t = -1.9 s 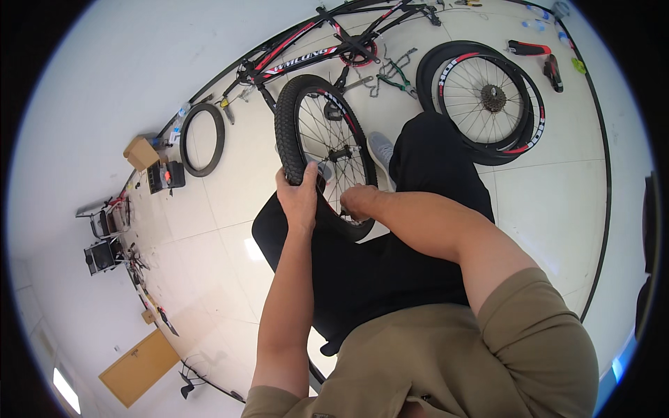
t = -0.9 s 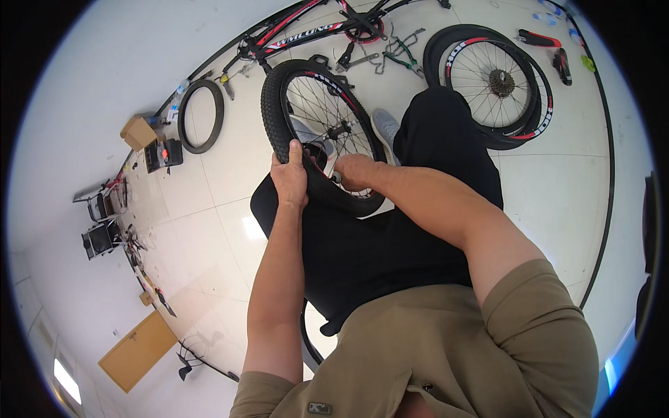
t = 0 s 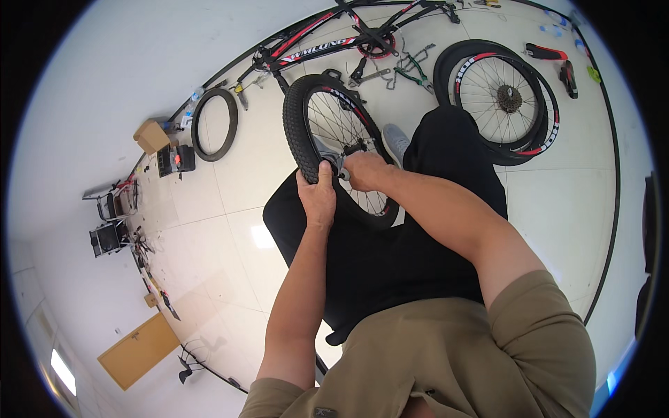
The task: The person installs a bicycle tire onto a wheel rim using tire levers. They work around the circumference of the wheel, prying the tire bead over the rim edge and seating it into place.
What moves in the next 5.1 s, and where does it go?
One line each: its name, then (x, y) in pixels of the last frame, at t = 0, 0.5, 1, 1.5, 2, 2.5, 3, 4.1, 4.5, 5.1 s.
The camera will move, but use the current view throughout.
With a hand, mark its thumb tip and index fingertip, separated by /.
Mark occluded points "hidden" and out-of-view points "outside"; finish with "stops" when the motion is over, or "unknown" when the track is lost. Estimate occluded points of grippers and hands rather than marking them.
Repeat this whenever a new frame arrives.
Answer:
gray-handled screwdriver: (344, 170) (344, 175) (345, 182) (359, 195) (351, 189) (345, 175) (342, 164) (339, 165) (354, 185) (351, 189)
left hand: (324, 161)/(320, 166) (301, 134)/(296, 143) (313, 146)/(308, 147) (321, 142)/(312, 148) (311, 147)/(308, 155) (310, 147)/(310, 154) (322, 156)/(320, 159) (315, 127)/(312, 134) (328, 160)/(321, 160) (312, 150)/(309, 156)
right hand: (357, 177)/(353, 173) (360, 181)/(355, 177) (361, 186)/(353, 181) (376, 201)/(367, 193) (363, 193)/(359, 191) (357, 183)/(351, 179) (353, 173)/(351, 168) (351, 174)/(347, 168) (365, 189)/(361, 184) (363, 192)/(360, 189)

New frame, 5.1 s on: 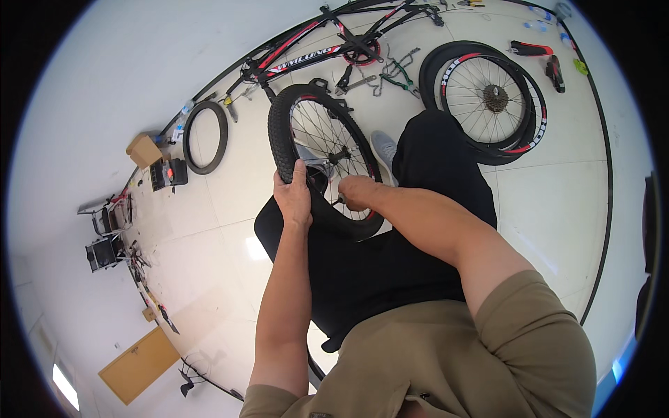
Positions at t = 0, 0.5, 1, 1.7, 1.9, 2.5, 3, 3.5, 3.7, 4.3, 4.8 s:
spoked bicycle wheel with knobby black tire: (326, 160) (329, 162) (334, 159) (338, 156) (338, 155) (325, 164) (317, 163) (323, 143) (319, 146) (327, 151) (326, 153)
gray-handled screwdriver: (341, 198) (331, 179) (324, 156) (324, 134) (337, 127) (385, 119) (368, 178) (371, 126) (372, 121) (381, 124) (378, 125)
left hand: (299, 161)/(297, 166) (298, 163)/(302, 168) (310, 163)/(311, 166) (317, 162)/(315, 164) (316, 162)/(313, 164) (281, 166)/(308, 161) (285, 155)/(297, 144) (306, 151)/(294, 150) (306, 158)/(271, 149) (323, 161)/(304, 144) (323, 162)/(302, 146)
right hand: (352, 200)/(350, 197) (339, 188)/(336, 183) (334, 165)/(332, 159) (323, 145)/(328, 148) (328, 134)/(331, 142) (368, 104)/(365, 106) (353, 192)/(357, 165) (372, 135)/(361, 112) (376, 127)/(362, 111) (389, 131)/(362, 110) (375, 134)/(360, 111)

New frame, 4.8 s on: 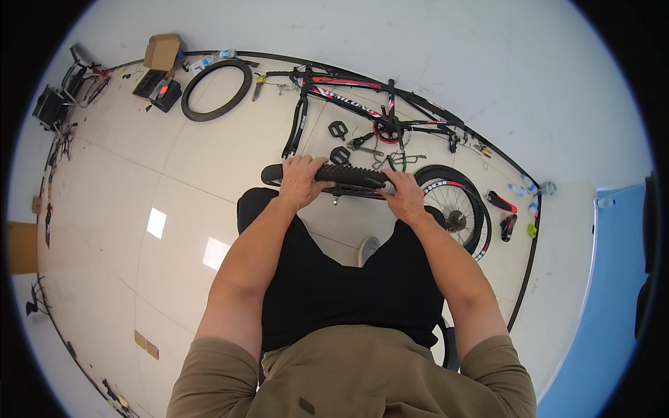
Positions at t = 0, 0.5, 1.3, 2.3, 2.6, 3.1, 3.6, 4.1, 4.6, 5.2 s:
spoked bicycle wheel with knobby black tire: (337, 180) (342, 179) (367, 176) (346, 181) (346, 181) (345, 182) (344, 182) (343, 184) (351, 186) (350, 189)
gray-handled screwdriver: (388, 187) (386, 175) (377, 209) (342, 198) (344, 198) (347, 199) (347, 199) (352, 195) (364, 191) (355, 197)
left hand: (330, 184)/(325, 161) (329, 182)/(323, 157) (349, 190)/(339, 176) (333, 214)/(330, 207) (330, 213)/(327, 205) (331, 213)/(328, 203) (339, 217)/(336, 209) (333, 212)/(332, 203) (342, 229)/(341, 218) (328, 189)/(328, 188)
right hand: (380, 192)/(384, 170) (380, 183)/(381, 162) (364, 196)/(361, 195) (330, 197)/(333, 200) (331, 198)/(334, 198) (333, 196)/(334, 203) (334, 198)/(334, 207) (337, 197)/(337, 206) (346, 191)/(344, 191) (333, 204)/(336, 202)

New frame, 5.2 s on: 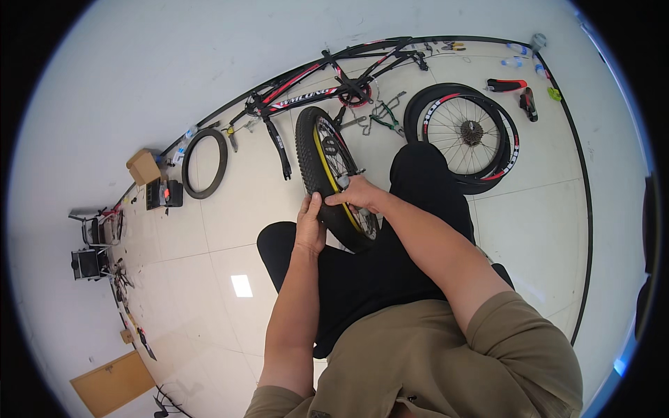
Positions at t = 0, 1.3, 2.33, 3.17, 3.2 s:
left hand: (314, 193)/(320, 188) (316, 172)/(311, 170) (345, 200)/(334, 193) stops
right hand: (328, 201)/(333, 196) (328, 198)/(332, 203) (337, 186)/(343, 195) stops

